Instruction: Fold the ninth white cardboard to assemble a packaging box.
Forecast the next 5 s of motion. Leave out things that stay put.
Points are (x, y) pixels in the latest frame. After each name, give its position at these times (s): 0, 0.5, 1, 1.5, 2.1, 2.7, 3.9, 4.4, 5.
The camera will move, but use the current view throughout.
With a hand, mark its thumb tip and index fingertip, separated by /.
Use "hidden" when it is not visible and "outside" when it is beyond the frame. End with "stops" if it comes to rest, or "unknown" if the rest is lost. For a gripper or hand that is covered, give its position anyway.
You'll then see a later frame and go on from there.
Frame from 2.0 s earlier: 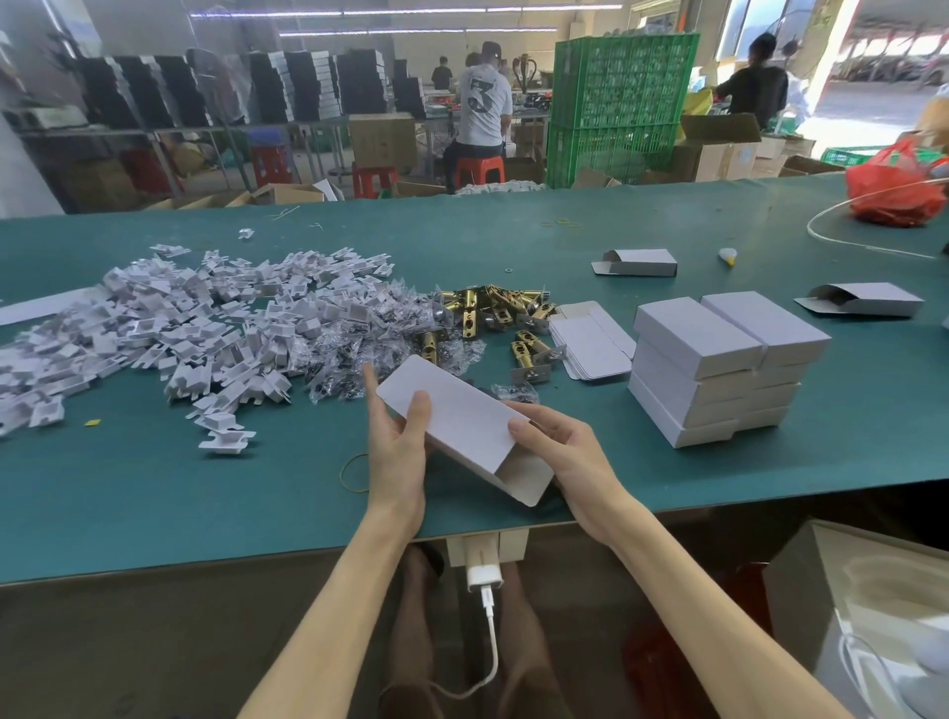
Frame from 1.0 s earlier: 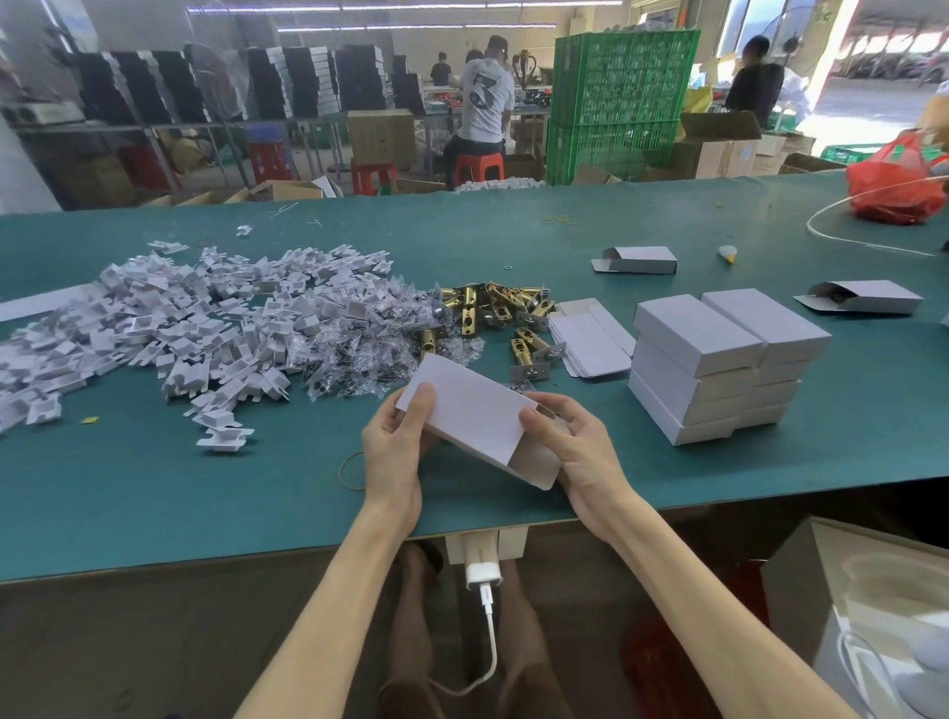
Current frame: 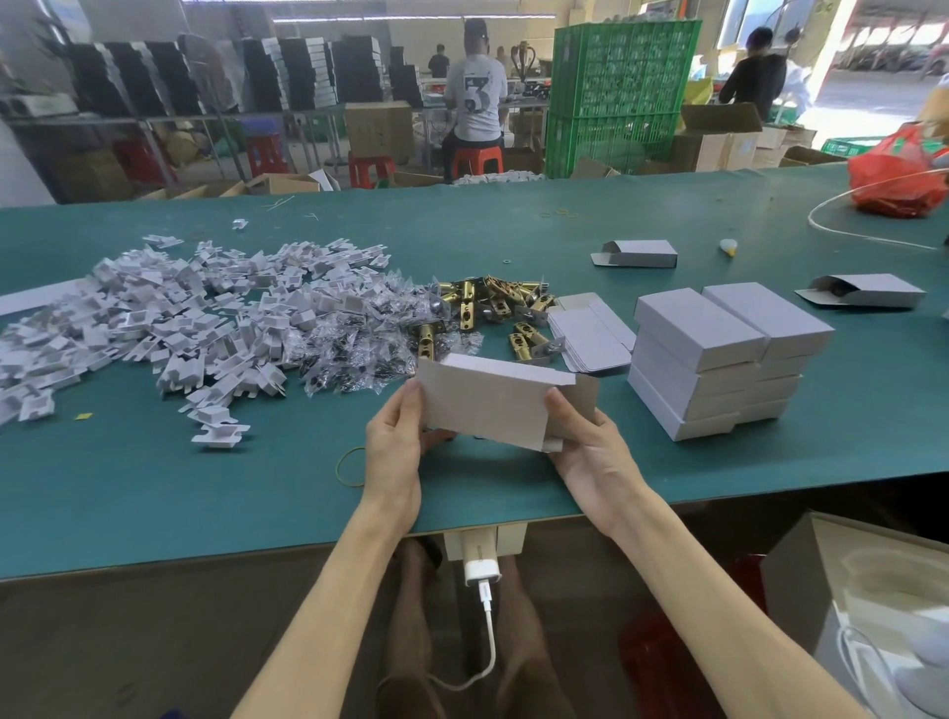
white cardboard box: (492, 402) (487, 405) (483, 409) (481, 417) (491, 416) (492, 419) (492, 423) (475, 386) (541, 392)
left hand: (414, 382)/(439, 375) (406, 380)/(423, 362) (407, 387)/(416, 394) (412, 381)/(420, 387) (434, 384)/(437, 385) (431, 386)/(431, 389) (440, 387)/(442, 415) (425, 389)/(413, 392) (443, 390)/(454, 393)
right hand: (551, 393)/(536, 384) (544, 398)/(532, 386) (547, 395)/(529, 389) (540, 395)/(530, 391) (548, 392)/(543, 389) (551, 394)/(547, 390) (547, 393)/(544, 390) (561, 389)/(569, 381) (571, 389)/(554, 381)

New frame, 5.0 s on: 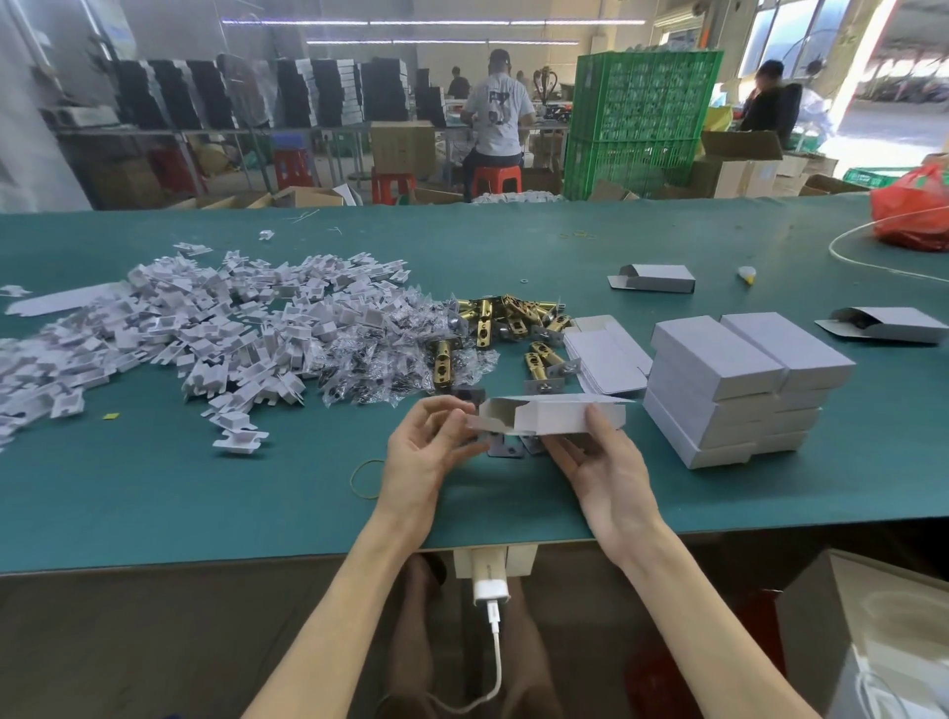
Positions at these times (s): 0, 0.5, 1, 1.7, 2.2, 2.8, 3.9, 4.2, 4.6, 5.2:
white cardboard box: (556, 414) (544, 426) (525, 426) (535, 422) (531, 419) (523, 408) (530, 396) (530, 395) (525, 402) (524, 407)
left hand: (460, 407)/(471, 411) (511, 450)/(510, 417) (499, 446)/(499, 433) (518, 462)/(499, 432) (511, 444)/(506, 444) (499, 437)/(471, 419) (492, 432)/(485, 394) (491, 428)/(486, 391) (486, 426)/(481, 398) (489, 428)/(480, 412)
right hand: (587, 412)/(570, 403) (581, 402)/(590, 385) (507, 451)/(528, 409) (535, 433)/(547, 413) (536, 431)/(541, 415) (534, 430)/(528, 412) (505, 460)/(538, 391) (508, 457)/(540, 389) (497, 470)/(524, 402) (507, 452)/(521, 413)

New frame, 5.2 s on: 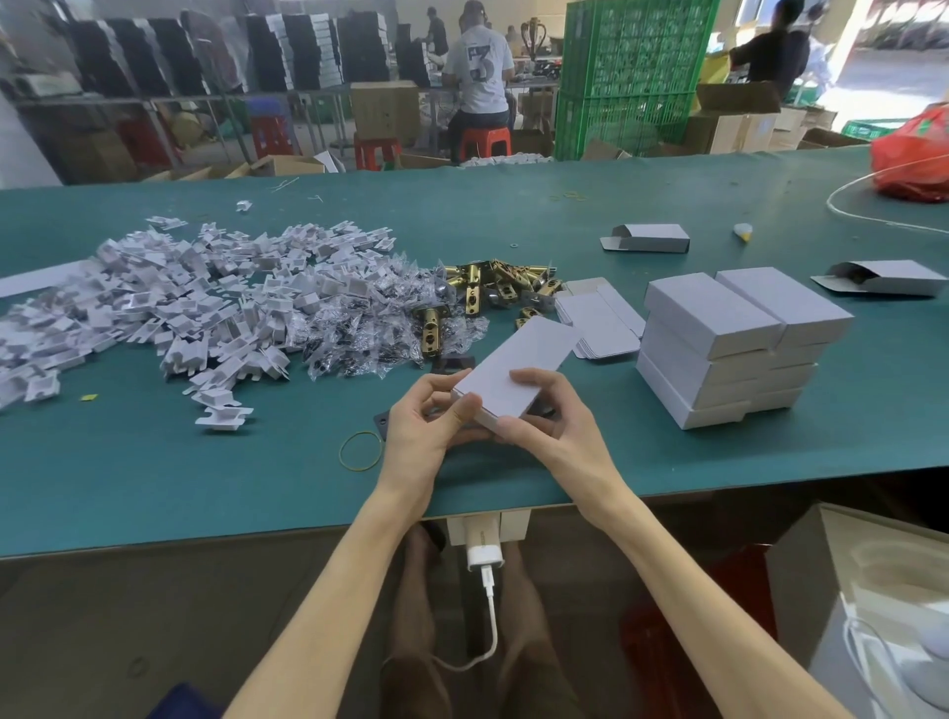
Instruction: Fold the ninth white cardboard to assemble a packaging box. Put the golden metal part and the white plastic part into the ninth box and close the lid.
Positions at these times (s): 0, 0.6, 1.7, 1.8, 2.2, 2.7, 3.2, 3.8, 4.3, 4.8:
white cardboard box: (515, 372) (524, 377) (475, 378) (466, 381) (464, 379) (464, 378) (465, 378) (471, 393) (474, 396) (453, 378)
golden metal latch: (527, 329) (527, 329) (527, 329) (527, 329) (527, 329) (518, 327) (536, 312) (453, 320) hidden hidden
left hand: (478, 395)/(470, 379) (459, 391)/(474, 383) (499, 414)/(480, 382) (494, 409)/(473, 382) (484, 406)/(472, 389) (488, 403)/(470, 382) (491, 403)/(475, 382) (494, 410)/(477, 386) (496, 410)/(480, 386) (479, 398)/(466, 381)
right hand: (498, 419)/(512, 379) (524, 395)/(534, 366) (508, 409)/(504, 381) (512, 404)/(505, 388) (520, 317)/(526, 313) (532, 329)/(525, 327) (532, 313)/(550, 303) (454, 335)/(446, 314) (456, 348)/(457, 356) (519, 404)/(535, 379)

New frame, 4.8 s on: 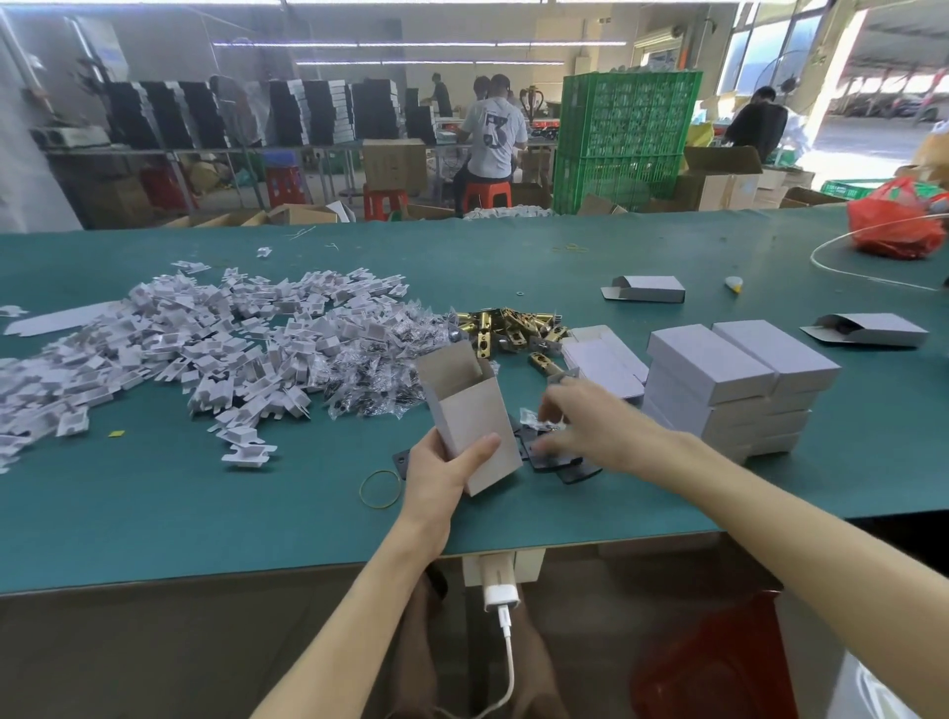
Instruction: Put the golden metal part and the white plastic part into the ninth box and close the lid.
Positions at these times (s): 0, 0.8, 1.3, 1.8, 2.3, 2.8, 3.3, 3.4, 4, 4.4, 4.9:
white cardboard box: (470, 420) (475, 392) (474, 407) (472, 422) stops
white plastic part: (248, 455) (248, 455) (258, 458) (383, 330) hidden hidden hidden hidden hidden hidden hidden
black strike plate: (546, 454) (546, 454) (546, 454) (546, 454) (546, 454) (546, 454) (553, 449) (556, 443) (454, 379) hidden hidden
right hand: (533, 445)/(547, 421) (353, 427)/(369, 400) (264, 455)/(272, 444) (381, 328)/(381, 322) (466, 375)/(464, 370) (519, 393)/(528, 389) (545, 441)/(541, 437) (561, 419)/(554, 425) (458, 359)/(440, 372) (441, 381)/(474, 396) (525, 438)/(533, 412)

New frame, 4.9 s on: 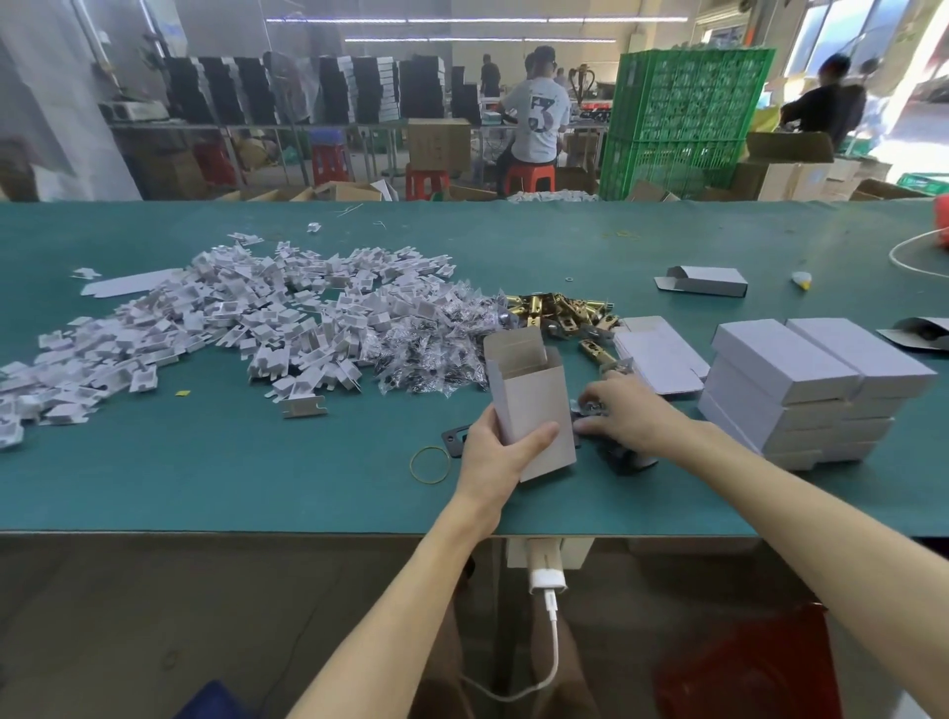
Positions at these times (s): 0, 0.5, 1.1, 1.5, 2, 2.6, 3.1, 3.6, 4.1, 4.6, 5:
white cardboard box: (529, 406) (528, 406) (533, 412) (528, 407) (537, 441) (545, 468) (547, 442) (577, 440) (581, 444) (576, 446) (572, 449)
small clear bag of screws: (592, 406) (582, 331) hidden hidden hidden hidden hidden hidden hidden hidden hidden
left hand: (557, 424)/(531, 403) (554, 423)/(529, 402) (556, 425)/(535, 404) (550, 414)/(526, 392) (531, 405)/(521, 380) (530, 414)/(536, 391) (513, 404)/(509, 381) (534, 407)/(540, 399) (545, 406)/(545, 398) (528, 404)/(535, 393) (524, 408)/(534, 399)
right hand: (576, 425)/(584, 400) (588, 322)/(589, 321) (551, 349)/(532, 362) (548, 376)/(540, 338) (561, 402)/(559, 390) (554, 409)/(567, 405) (553, 432)/(552, 396) (614, 402)/(605, 412) (615, 402)/(601, 421) (612, 404)/(600, 422) (606, 409)/(595, 425)

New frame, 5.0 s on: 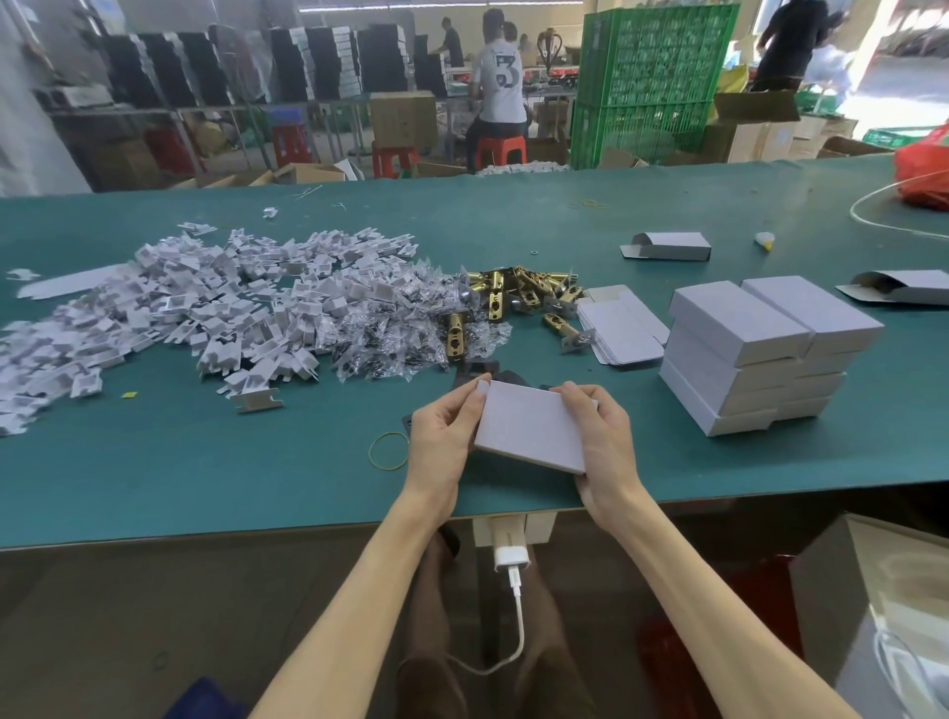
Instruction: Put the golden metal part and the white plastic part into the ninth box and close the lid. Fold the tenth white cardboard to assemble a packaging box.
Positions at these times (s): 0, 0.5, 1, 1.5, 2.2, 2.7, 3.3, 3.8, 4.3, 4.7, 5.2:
white cardboard box: (531, 426) (521, 425) (537, 421) (549, 440) (679, 395) (683, 386) (698, 402) (726, 387) stops
stack of white boxes: (764, 351) (764, 351) (764, 351) (764, 351) (764, 351) (764, 351) (773, 353) (805, 343) (817, 329) stops
flat white cardboard blank: (621, 325) (621, 325) (621, 325) (621, 325) (621, 325) (621, 325) (621, 325) (621, 325) (619, 317) (612, 318) (620, 273)
left hand: (481, 387)/(491, 377) (470, 377)/(494, 377) (496, 410)/(483, 369) (485, 407)/(486, 379) (487, 405)/(511, 390) stops
right hand: (562, 382)/(554, 399) (557, 381)/(550, 398) (557, 376)/(554, 396) (522, 398)/(544, 377) (616, 403)/(644, 370) (647, 401)/(636, 374) (598, 392)/(585, 353) (646, 389)/(627, 361) (602, 360)/(613, 336) (605, 355)/(637, 349) (673, 269)/(654, 283)

